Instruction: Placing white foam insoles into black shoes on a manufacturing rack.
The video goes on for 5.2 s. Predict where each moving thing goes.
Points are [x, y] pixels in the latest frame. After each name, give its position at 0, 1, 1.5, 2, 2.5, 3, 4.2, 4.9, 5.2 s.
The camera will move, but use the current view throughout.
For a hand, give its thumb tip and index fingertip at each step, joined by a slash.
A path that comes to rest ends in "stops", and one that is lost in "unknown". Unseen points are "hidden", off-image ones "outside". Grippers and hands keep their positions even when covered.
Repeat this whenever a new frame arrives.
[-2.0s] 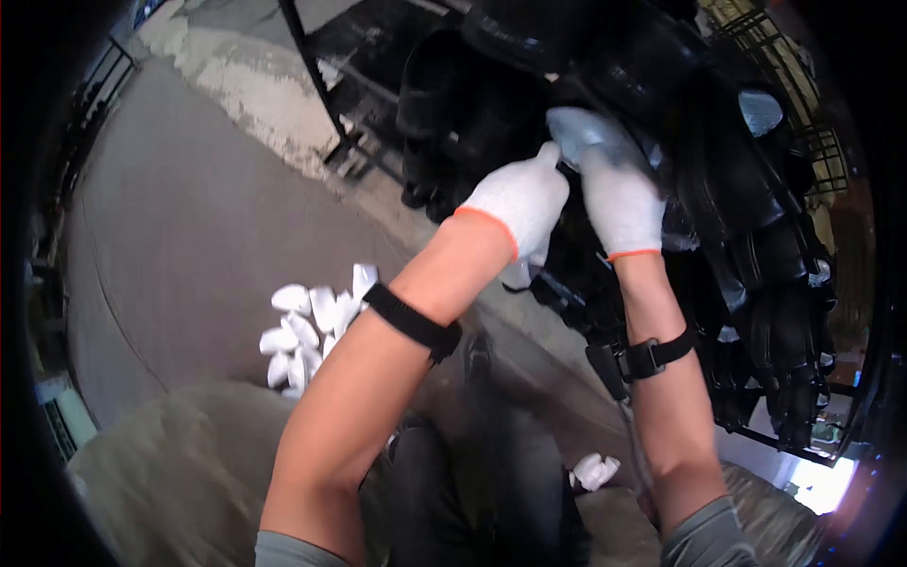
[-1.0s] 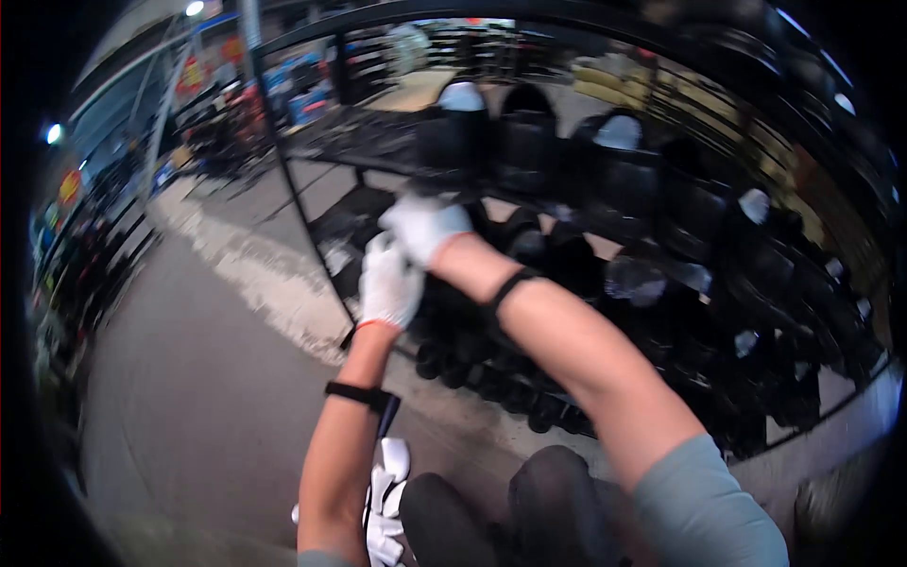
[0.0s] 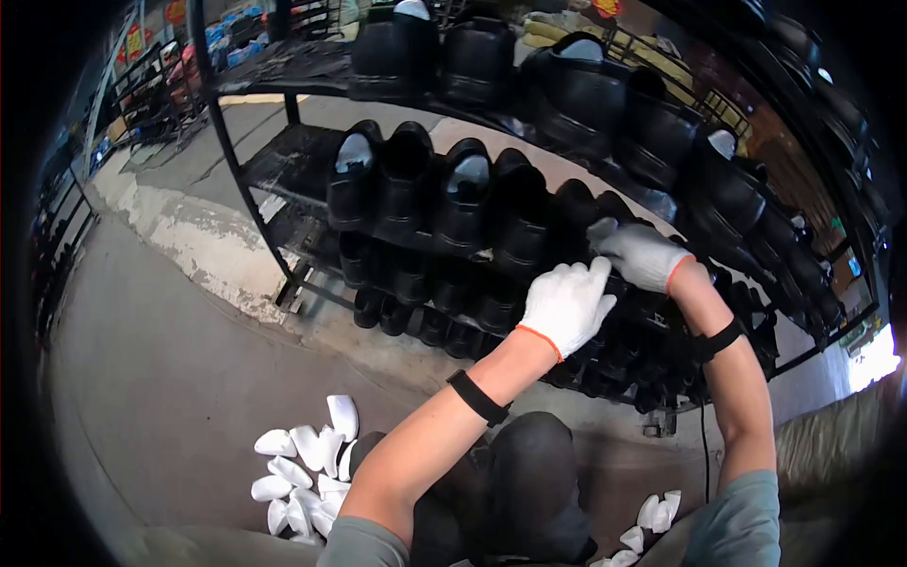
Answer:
white foam shoe insert: hidden [340, 444] [325, 391] [388, 355] [353, 237] stops
white foam shoe insert: hidden hidden hidden hidden hidden hidden [380, 347] [484, 260] [475, 253]
left hand: [605, 300]/[592, 268] [340, 465]/[329, 460] [340, 417]/[338, 414] [359, 371]/[356, 353] [372, 266]/[356, 244] [305, 385]/[283, 369] [374, 336]/[373, 331] [473, 296]/[462, 285] [462, 300]/[459, 292]
right hand: [609, 256]/[596, 252] [345, 418]/[340, 414] [376, 416]/[363, 389] [390, 336]/[379, 341] [358, 230]/[348, 216] [350, 307]/[335, 296] [373, 284]/[377, 276] [500, 267]/[504, 256] [464, 245]/[454, 230]

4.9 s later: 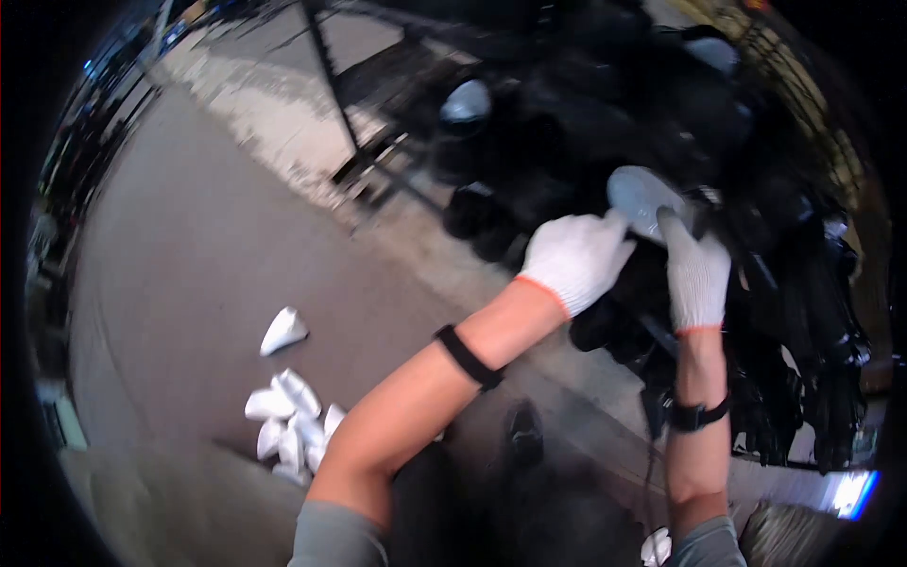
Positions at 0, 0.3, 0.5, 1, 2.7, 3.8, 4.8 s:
white foam shoe insert: [646, 201] [624, 187] [624, 185] [626, 178] [626, 178] [626, 178] hidden
white foam shoe insert: [283, 330] [283, 330] [283, 330] [307, 336] [764, 436] hidden hidden
white foam shoe insert: [397, 400] [397, 400] [397, 400] [398, 404] [716, 289] stops
white foam shoe insert: [408, 421] [408, 421] [408, 421] [408, 421] hidden [423, 406] [782, 474]
white foam shoe insert: hidden [351, 426] [351, 426] [351, 426] hidden [363, 420] [740, 514]
left hand: [623, 248]/[611, 226] [603, 247]/[601, 234] [596, 273]/[595, 241] [302, 355]/[295, 340] [736, 420]/[757, 406] [379, 409]/[344, 399] [725, 504]/[741, 486]
right hand: [671, 222]/[673, 207] [617, 172]/[605, 147] [648, 159]/[638, 134] [414, 410]/[402, 402] [773, 428]/[773, 397] [442, 426]/[416, 415] [776, 490]/[783, 476]

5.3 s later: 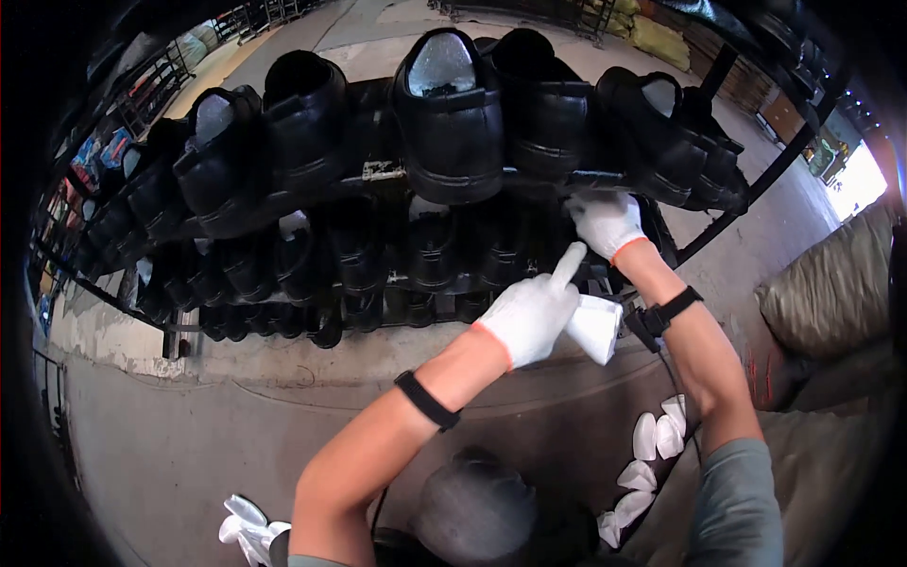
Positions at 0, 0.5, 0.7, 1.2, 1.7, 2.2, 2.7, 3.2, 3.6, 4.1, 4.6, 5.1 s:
white foam shoe insert: [594, 326] [576, 319] [547, 291] hidden hidden hidden hidden hidden hidden hidden hidden hidden
white foam shoe insert: [311, 526] [311, 526] [311, 526] [311, 526] [311, 526] [311, 526] [324, 514] [391, 363] [443, 294] [416, 272] [372, 297] [372, 297]
white foam shoe insert: hidden hidden [286, 549] [286, 549] [286, 549] [286, 549] [302, 527] [400, 404] [434, 337] [428, 338] [302, 315] [305, 307]
left hand: [545, 325]/[553, 310] [526, 332]/[521, 300] [521, 311]/[518, 297] [535, 309]/[536, 306] [516, 340]/[516, 323] [229, 481]/[228, 480] [297, 525]/[296, 516] [393, 406]/[383, 379] [437, 332]/[424, 327] [420, 333]/[410, 325] [326, 332]/[326, 332] [357, 340]/[340, 320]
right hand: [574, 208]/[571, 195] [583, 321]/[577, 314] [556, 282]/[562, 273] [539, 256]/[541, 245] [529, 265]/[533, 244] [343, 497]/[319, 503] [327, 513]/[317, 507] [391, 361]/[377, 340] [476, 285]/[476, 278] [427, 285]/[420, 262] [315, 311]/[318, 302] [343, 258]/[331, 247]

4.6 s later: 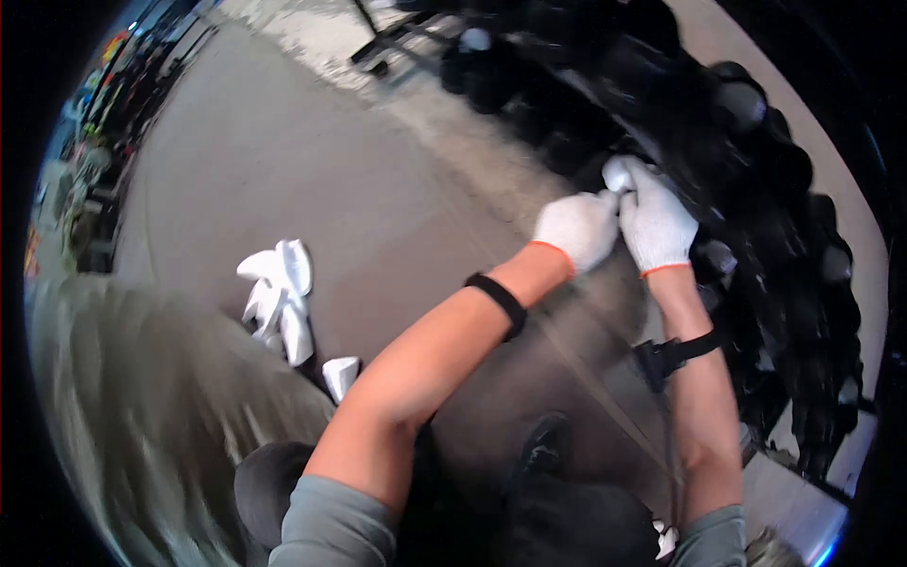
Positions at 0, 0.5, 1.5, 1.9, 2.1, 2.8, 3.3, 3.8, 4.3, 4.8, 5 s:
white foam shoe insert: [618, 173] [630, 170] [653, 165] hidden hidden hidden hidden hidden hidden hidden hidden
white foam shoe insert: [340, 376] [340, 376] [398, 331] [600, 140] [575, 101] hidden hidden hidden hidden hidden hidden
white foam shoe insert: hidden hidden hidden hidden hidden hidden [554, 562] [554, 562] [578, 538] [614, 506] [614, 504]
white foam shoe insert: hidden hidden hidden hidden hidden hidden outside outside outside outside [711, 454]
left hand: [621, 214]/[613, 210] [636, 255]/[642, 219] [379, 325]/[366, 319] [530, 134]/[517, 112] [547, 133]/[545, 114] [531, 95]/[545, 78] [517, 45]/[534, 43] [562, 82]/[571, 83] [588, 295]/[591, 295] [666, 478]/[686, 474] [679, 448]/[693, 446]
right hand: [636, 186]/[641, 180] [673, 165]/[671, 143] [440, 348]/[447, 313] [615, 157]/[612, 150] [571, 99]/[574, 103] [641, 281]/[644, 265] [833, 477]/[835, 488] [717, 546]/[718, 558] [603, 543]/[599, 553] [603, 492]/[632, 501] [595, 498]/[612, 506]

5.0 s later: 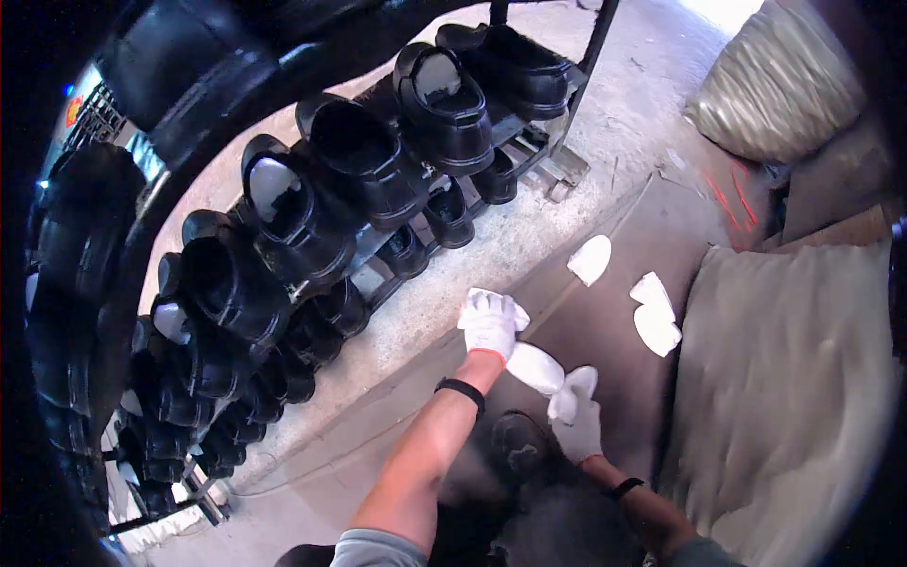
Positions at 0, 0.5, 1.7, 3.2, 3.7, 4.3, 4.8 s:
white foam shoe insert: [574, 393] [580, 158] hidden hidden hidden hidden [479, 172]
white foam shoe insert: [496, 309] [535, 222] [424, 251] hidden hidden hidden hidden
white foam shoe insert: [536, 367] [536, 367] [536, 367] [375, 347] [342, 410] [251, 382] hidden
white foam shoe insert: [590, 259] [590, 259] [590, 259] [334, 307] hidden hidden hidden
left hand: [511, 324]/[514, 302] [544, 220]/[535, 210] [420, 248]/[419, 252] [374, 384]/[347, 351] [354, 437]/[337, 408] [283, 407]/[278, 401] [324, 420]/[305, 400]
right hand: [562, 414]/[582, 389] [607, 175]/[602, 163] [457, 265]/[444, 231] [358, 290]/[358, 284] [322, 356]/[303, 343] [248, 389]/[261, 379] [367, 370]/[349, 348]

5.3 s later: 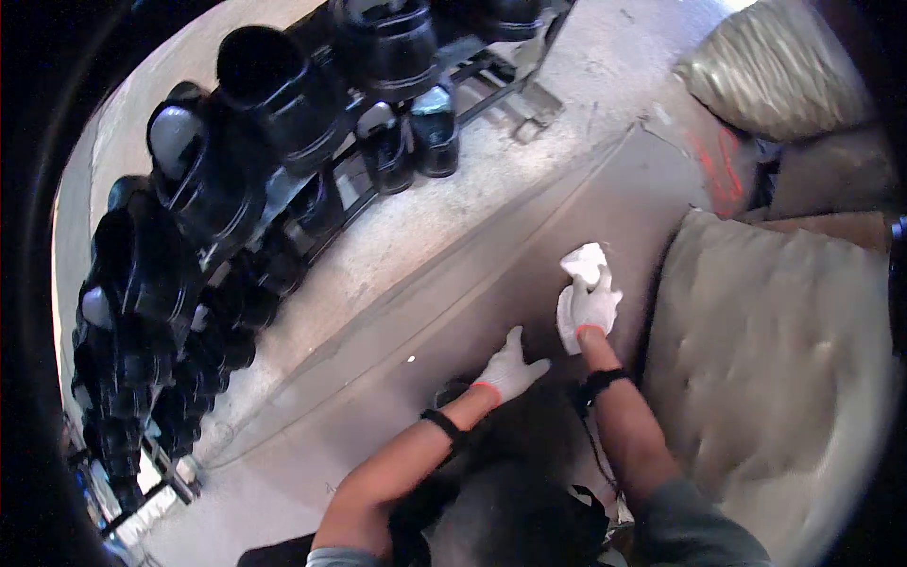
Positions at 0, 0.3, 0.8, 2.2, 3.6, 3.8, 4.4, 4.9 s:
white foam shoe insert: [584, 262] [429, 318] [208, 448] hidden hidden hidden hidden hidden
white foam shoe insert: [570, 319] [464, 388] [176, 561] [175, 499] hidden hidden hidden hidden
left hand: [550, 361]/[523, 329] [519, 338]/[503, 326] [327, 426]/[321, 395] [216, 432]/[208, 427] [157, 496]/[136, 466] unknown
right hand: [585, 281]/[613, 266] [505, 325]/[517, 304] [305, 320]/[295, 317] [167, 393]/[154, 368] [163, 537]/[148, 514] unknown

